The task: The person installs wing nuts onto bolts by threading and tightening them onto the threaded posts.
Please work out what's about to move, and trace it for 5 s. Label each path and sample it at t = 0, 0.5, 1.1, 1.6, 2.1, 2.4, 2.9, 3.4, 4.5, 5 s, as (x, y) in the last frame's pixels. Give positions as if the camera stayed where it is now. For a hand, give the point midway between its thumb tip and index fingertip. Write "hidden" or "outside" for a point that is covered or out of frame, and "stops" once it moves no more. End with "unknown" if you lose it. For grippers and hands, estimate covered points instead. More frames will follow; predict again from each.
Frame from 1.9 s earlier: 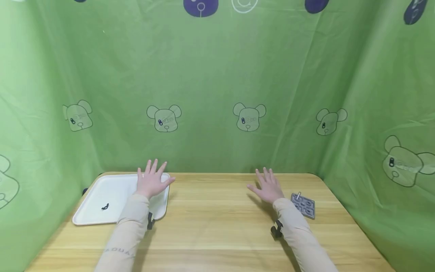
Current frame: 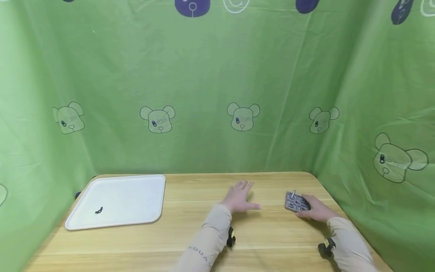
gray square base plate with bolt: (298, 203) (290, 203) (269, 206) (255, 210) (238, 213) (226, 214) (212, 218) (208, 220) stops
left hand: (267, 193) (275, 201) (270, 204) (258, 208) (241, 210) (229, 213) (215, 217) (211, 218) (160, 177) (120, 180)
right hand: (309, 203) (301, 205) (280, 207) (268, 210) (252, 211) (242, 213) (230, 217) stops

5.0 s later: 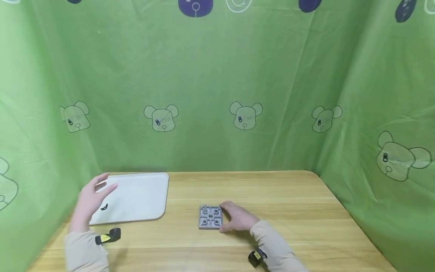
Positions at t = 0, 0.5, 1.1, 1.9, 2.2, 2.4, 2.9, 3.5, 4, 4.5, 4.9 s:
black wing nut: (105, 207) (105, 207) (105, 207) (106, 203) (105, 196) (106, 190) (119, 178) (156, 172) (190, 184) (203, 196) (206, 203)
left hand: (125, 177) (110, 192) (114, 207) (115, 203) (113, 196) (115, 191) (128, 178) (165, 172) (198, 183) (211, 196) (214, 201)

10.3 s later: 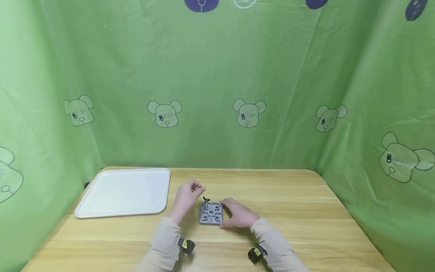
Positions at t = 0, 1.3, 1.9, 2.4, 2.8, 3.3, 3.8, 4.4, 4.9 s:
left hand: (214, 188) (218, 199) stops

